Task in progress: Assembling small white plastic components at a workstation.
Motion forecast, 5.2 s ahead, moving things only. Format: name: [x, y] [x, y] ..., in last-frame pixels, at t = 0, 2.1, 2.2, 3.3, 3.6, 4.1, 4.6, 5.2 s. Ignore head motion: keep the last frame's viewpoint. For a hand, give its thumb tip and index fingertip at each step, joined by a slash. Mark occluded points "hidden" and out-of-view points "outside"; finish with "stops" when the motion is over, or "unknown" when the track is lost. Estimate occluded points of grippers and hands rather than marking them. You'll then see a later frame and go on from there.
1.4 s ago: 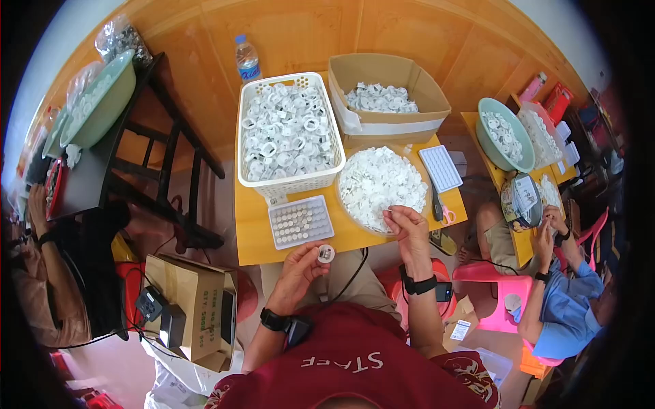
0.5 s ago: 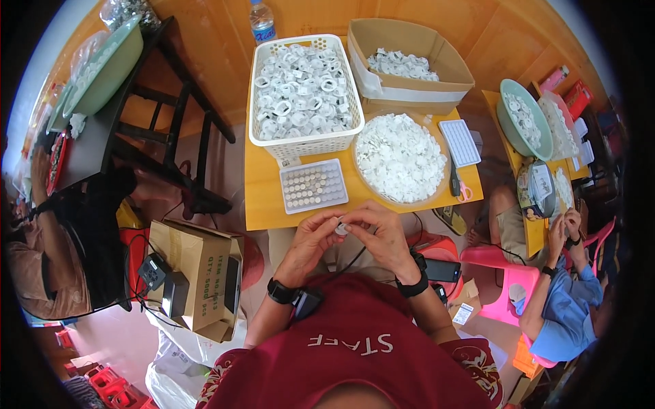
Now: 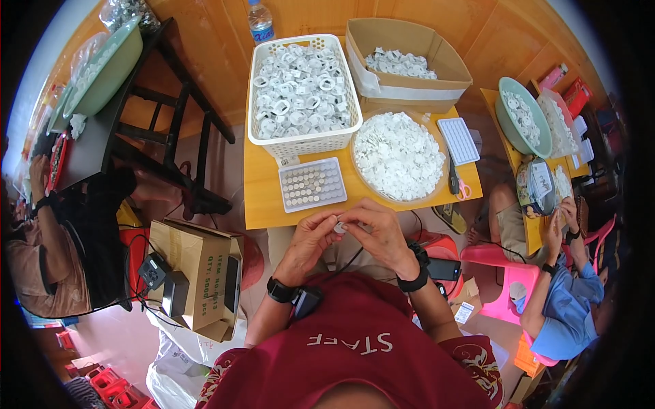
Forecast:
white plastic ring housing: hidden hidden hidden hidden hidden hidden [324, 103] [333, 159]
right hand: [349, 224]/[345, 216] [350, 216]/[351, 209] [350, 216]/[351, 210] [421, 83]/[420, 71] [339, 111]/[337, 105] [327, 122]/[319, 118] [325, 107]/[327, 100] [346, 157]/[326, 147]

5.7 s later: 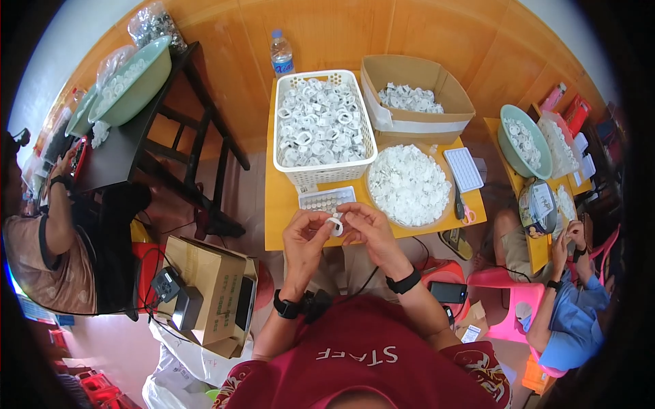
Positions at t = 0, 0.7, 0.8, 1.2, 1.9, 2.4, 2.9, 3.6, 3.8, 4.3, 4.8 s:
white plastic ring housing: [336, 225] [340, 238] [336, 238] [313, 233] [320, 233] [330, 233] stops
silver button cell battery: hidden hidden hidden hidden hidden hidden hidden hidden hidden [339, 204] [331, 236]
left hand: [332, 225]/[331, 218] [333, 247]/[336, 232] [329, 245]/[332, 232] [303, 234]/[310, 224] [307, 232]/[317, 224] [320, 233]/[329, 224] [325, 235]/[332, 229] [315, 235]/[323, 229] [313, 236]/[322, 230] [313, 236]/[322, 230] [321, 235]/[328, 229]
right hand: [347, 220]/[338, 214] [347, 241]/[349, 236] [342, 241]/[344, 236] [340, 226]/[339, 224] [345, 210]/[342, 208] [341, 236]/[338, 229] [340, 238]/[336, 233] [350, 207]/[348, 203] [343, 196]/[343, 196] [345, 205]/[343, 202] [339, 238]/[338, 233]

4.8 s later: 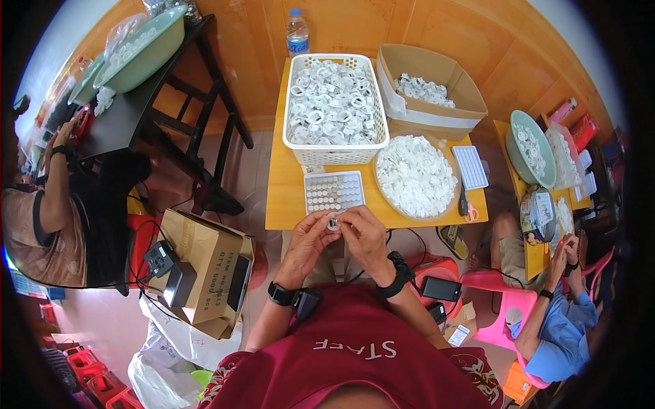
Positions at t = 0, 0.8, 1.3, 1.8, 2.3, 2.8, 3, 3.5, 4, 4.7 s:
white plastic ring housing: [334, 222] [336, 224] [348, 223] [353, 222] [355, 229] [345, 231] [345, 233] stops
left hand: [324, 218]/[332, 212] [328, 218]/[337, 215] [338, 216]/[347, 215] [345, 218]/[353, 214] [345, 223]/[353, 221] [334, 226]/[343, 222] stops
right hand: [343, 222]/[342, 217] [346, 223]/[344, 217] [353, 215]/[355, 206] [356, 217]/[361, 205] [363, 222]/[367, 210] [411, 194]/[414, 185] [408, 195]/[413, 184] [406, 196]/[410, 187] [418, 197]/[418, 192] [418, 197]/[422, 193]

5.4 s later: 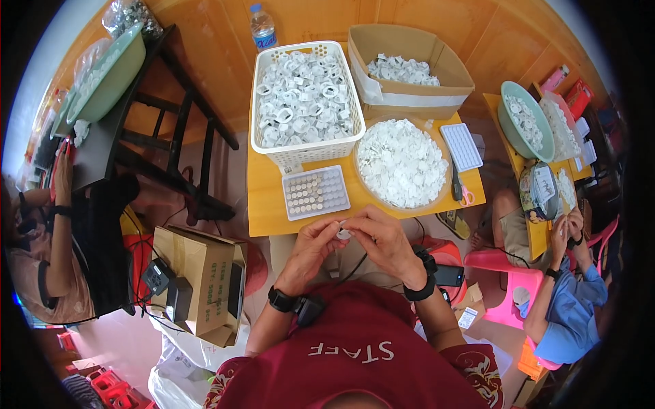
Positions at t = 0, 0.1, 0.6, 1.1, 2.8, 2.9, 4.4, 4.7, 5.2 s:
left hand: [333, 226]/[344, 219] [333, 226]/[344, 221] [336, 229]/[346, 224] [341, 230]/[348, 224] [345, 231]/[348, 221] [346, 232]/[348, 221] [345, 243]/[350, 228] [344, 241]/[350, 225] [346, 231]/[349, 218]

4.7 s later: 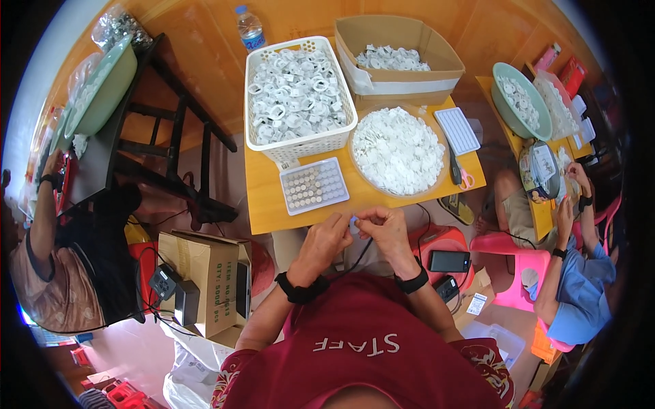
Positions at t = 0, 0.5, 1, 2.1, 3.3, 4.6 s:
white plastic ring housing: [354, 224] [350, 219] [387, 149] hidden hidden hidden
white plastic ring housing: hidden hidden hidden [319, 97] [325, 261] [158, 277]
left hand: [346, 233]/[351, 216] [347, 222]/[350, 209] [299, 210]/[293, 195] [270, 199]/[264, 190] [316, 271]/[320, 247] [148, 290]/[146, 264]
right hand: [358, 221]/[357, 218] [356, 218]/[357, 214] [400, 148]/[396, 142] [321, 100]/[320, 91] [335, 260]/[333, 255] [382, 261]/[382, 255]

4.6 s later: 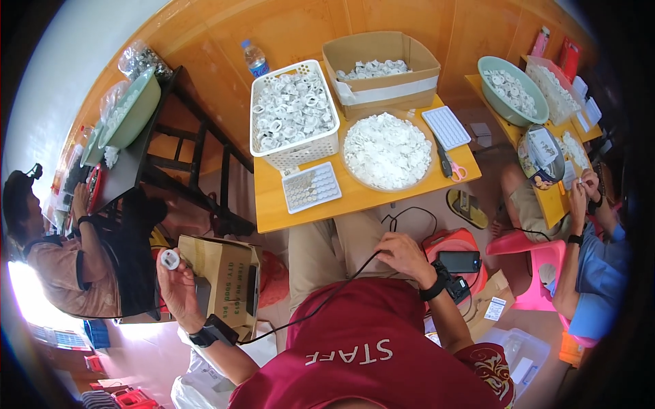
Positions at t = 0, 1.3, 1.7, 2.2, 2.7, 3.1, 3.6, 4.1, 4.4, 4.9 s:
white plastic ring housing: [170, 259] [296, 228] [323, 232] [300, 223] [300, 220] [302, 216] [312, 209] [318, 213] stops
silver button cell battery: hidden hidden hidden hidden hidden [328, 189] [318, 203] [315, 209] [316, 210] hidden
left hand: [159, 267]/[162, 248] [282, 223]/[298, 216] [306, 226]/[326, 224] [288, 219]/[305, 216] [288, 216]/[305, 211] [289, 212]/[306, 207] [300, 208]/[314, 200] [310, 211]/[320, 203] [311, 212]/[319, 204] [314, 215]/[322, 207]
right hand: [379, 257]/[379, 252] [370, 283]/[371, 277] [336, 205]/[335, 202] [319, 203]/[316, 181] [339, 186]/[335, 180] [332, 186]/[330, 183] [326, 204]/[323, 197] [326, 211]/[318, 203] [325, 212]/[320, 204] [329, 212]/[328, 207]

